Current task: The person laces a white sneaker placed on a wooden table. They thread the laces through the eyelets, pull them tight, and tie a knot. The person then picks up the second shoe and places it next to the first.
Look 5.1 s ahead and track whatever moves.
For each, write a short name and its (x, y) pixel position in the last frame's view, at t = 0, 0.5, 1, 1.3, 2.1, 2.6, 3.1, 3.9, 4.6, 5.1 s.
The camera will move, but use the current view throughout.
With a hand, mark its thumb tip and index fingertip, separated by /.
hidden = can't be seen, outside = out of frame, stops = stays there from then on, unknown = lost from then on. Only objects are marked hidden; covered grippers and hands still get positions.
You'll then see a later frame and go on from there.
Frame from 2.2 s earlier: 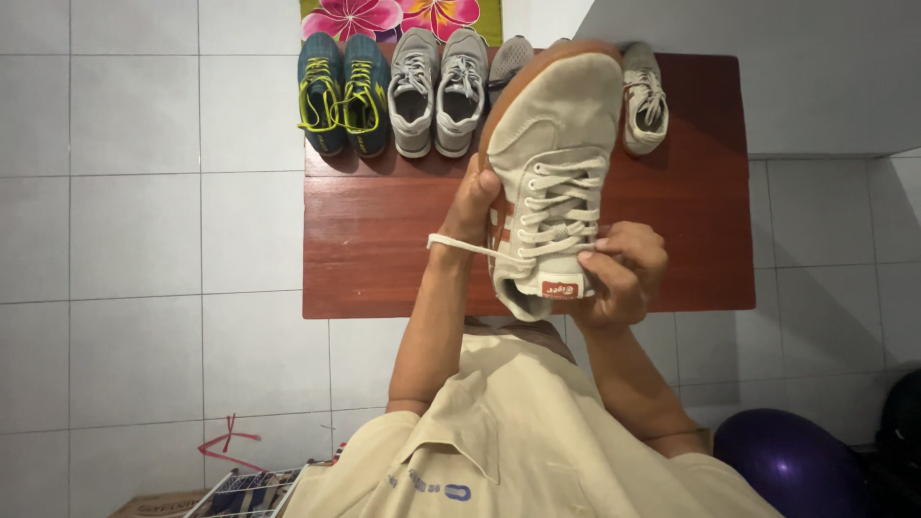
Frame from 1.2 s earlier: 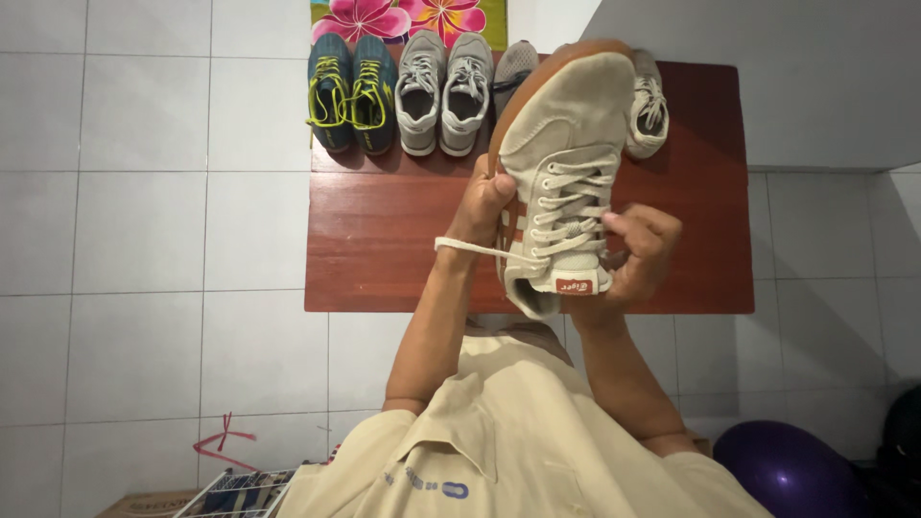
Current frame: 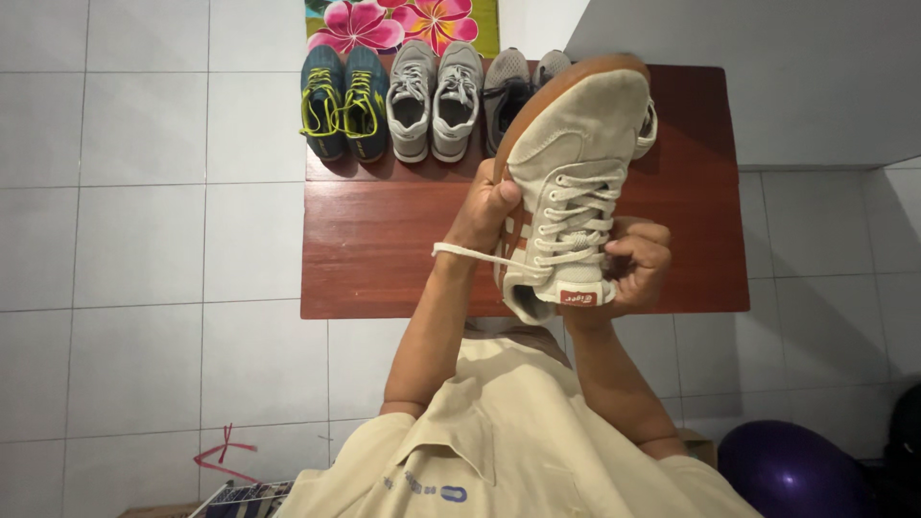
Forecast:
white sneaker with gum sole: (574, 190) (574, 193) (551, 183) (549, 188) (514, 189) (438, 248) (466, 239) (456, 242) (453, 248) (460, 239)
white sneaker with gum sole: (648, 127) (648, 127) (648, 127) (648, 127) (648, 127) (648, 127) (648, 127) (648, 127) (609, 119) (640, 68)
left hand: (510, 190)/(550, 178) (501, 189)/(547, 175) (484, 170)/(533, 157) (483, 170)/(537, 162) (449, 158)/(496, 146) (404, 220)/(431, 217) (438, 220)/(458, 223) (430, 223)/(446, 222) (426, 230)/(444, 230) (432, 221)/(450, 220)
right hand: (566, 242)/(612, 247) (557, 258)/(600, 263) (553, 268)/(593, 277) (548, 292)/(576, 298) (551, 271)/(568, 266) (629, 145)/(635, 137) (607, 144)/(613, 131) (605, 159)/(602, 162) (609, 153)/(594, 147) (637, 119)/(619, 108)

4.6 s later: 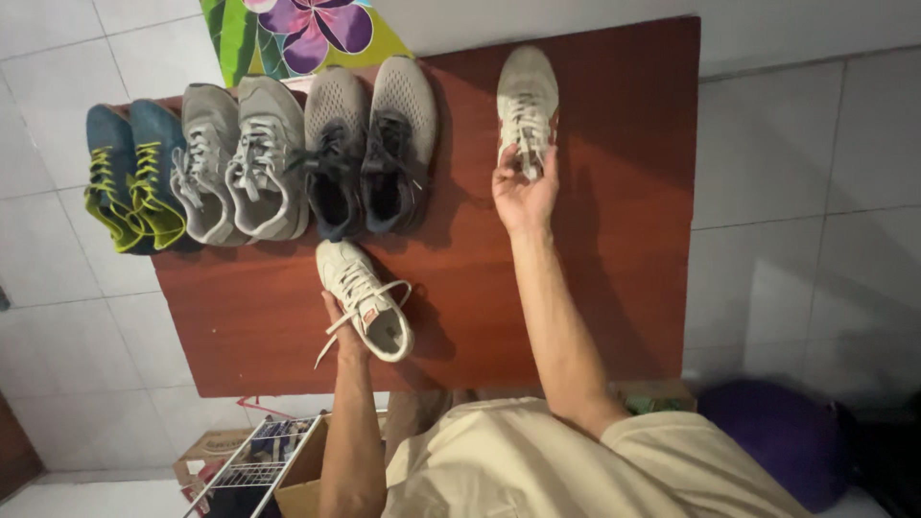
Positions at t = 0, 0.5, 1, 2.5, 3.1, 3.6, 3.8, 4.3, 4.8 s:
white sneaker with gum sole: (363, 299) (367, 290) (370, 282) (346, 232) (295, 262) (307, 262) (270, 345) (251, 396) (228, 371)
white sneaker with gum sole: (527, 121) (511, 99) (493, 112) (510, 136) (557, 144) (346, 501) stops
left hand: (322, 294)/(354, 274) (324, 286)/(356, 264) (327, 278)/(360, 256) (285, 233)/(341, 194) (219, 276)/(275, 214) (229, 270)/(281, 253) (190, 354)/(262, 314) (210, 328)/(281, 293) (175, 352)/(240, 281)
right hand: (552, 149)/(530, 141) (543, 157)/(513, 138) (533, 169)/(501, 149) (543, 167)/(516, 153) (595, 151)/(564, 132) (360, 407)/(345, 408) (255, 482)/(221, 500) (247, 495)/(237, 517) (320, 485)/(311, 438)

